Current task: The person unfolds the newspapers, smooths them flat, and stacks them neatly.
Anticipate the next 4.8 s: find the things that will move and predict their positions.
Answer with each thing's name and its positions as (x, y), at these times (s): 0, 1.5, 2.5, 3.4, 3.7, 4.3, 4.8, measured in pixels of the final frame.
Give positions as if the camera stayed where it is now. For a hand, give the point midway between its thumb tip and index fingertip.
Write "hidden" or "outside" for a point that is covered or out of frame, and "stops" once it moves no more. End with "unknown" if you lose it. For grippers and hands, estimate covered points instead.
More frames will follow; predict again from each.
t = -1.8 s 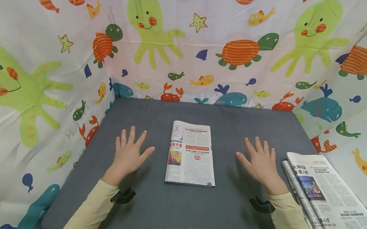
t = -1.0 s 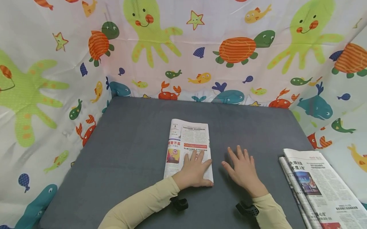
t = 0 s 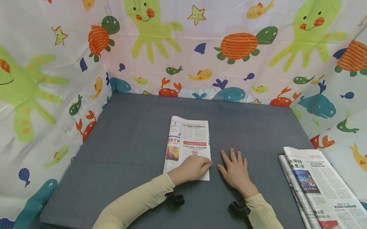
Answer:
newspaper with a red and orange page: (188, 148) (165, 144) (167, 143) (167, 143) (167, 143) (168, 143) (172, 144)
left hand: (213, 162) (110, 154) (154, 141) (154, 142) unknown
right hand: (222, 157) (222, 157) (193, 160) (189, 164) (189, 164) (190, 163) (198, 155)

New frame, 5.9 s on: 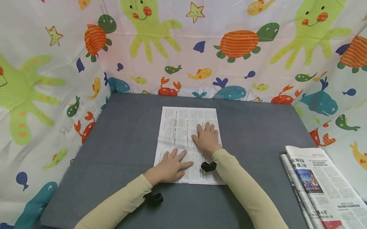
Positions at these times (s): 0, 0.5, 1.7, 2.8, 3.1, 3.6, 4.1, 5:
newspaper with a red and orange page: (189, 143) (189, 141) (190, 142) (191, 141) (200, 140) (216, 141) (221, 143) (220, 145)
left hand: (190, 166) (187, 166) (157, 148) (160, 150) (156, 142) (169, 147) (177, 162) (184, 162)
right hand: (197, 129) (197, 128) (159, 160) (215, 127) (243, 130) (265, 140) (273, 150) unknown

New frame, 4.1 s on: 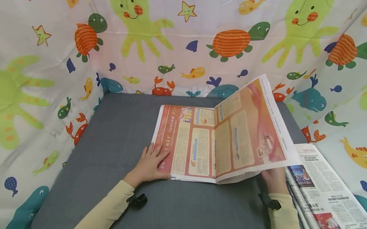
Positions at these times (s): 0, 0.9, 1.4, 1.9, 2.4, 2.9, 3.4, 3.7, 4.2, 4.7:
newspaper with a red and orange page: (215, 141) (215, 143) (197, 140) (188, 139) (189, 139) (188, 139) (188, 139) (187, 140) (189, 148) (189, 150)
left hand: (172, 161) (179, 161) (161, 157) (153, 154) (175, 148) unknown

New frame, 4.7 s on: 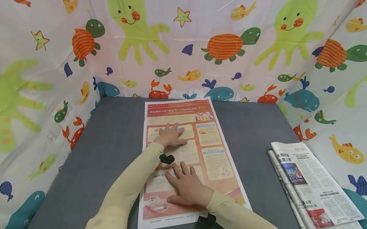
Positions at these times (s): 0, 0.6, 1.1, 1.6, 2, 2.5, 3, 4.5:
left hand: (187, 134) (190, 130) (190, 129) (151, 138) (141, 161) (143, 165) (144, 159) (170, 153)
right hand: (168, 185) (164, 176) (164, 175) (157, 151) (144, 150) (146, 150) (148, 145) (189, 104)

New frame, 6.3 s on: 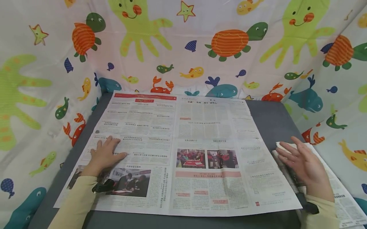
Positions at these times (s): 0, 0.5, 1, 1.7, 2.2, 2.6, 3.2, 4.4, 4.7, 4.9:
folded newspaper with bold headline and portrait photo: (326, 184) (326, 184) (326, 184) (326, 184) (326, 184) (326, 184) (326, 184) (315, 180) stops
left hand: (126, 146) (143, 141) (173, 145) (152, 136) (131, 134) (131, 134) unknown
right hand: (292, 138) (258, 120) (184, 141) (185, 143) (207, 140) unknown

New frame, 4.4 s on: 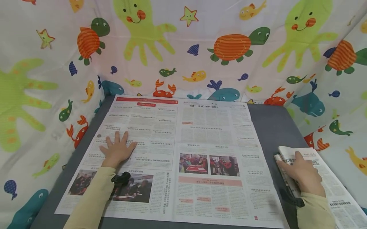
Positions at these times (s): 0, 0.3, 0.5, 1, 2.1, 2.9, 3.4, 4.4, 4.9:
folded newspaper with bold headline and portrait photo: (321, 185) (322, 184) (321, 184) (317, 177) (193, 122) (184, 147) stops
right hand: (287, 157) (287, 165) (287, 165) (288, 152) (216, 98) (208, 123) (192, 126) (164, 159) (167, 151)

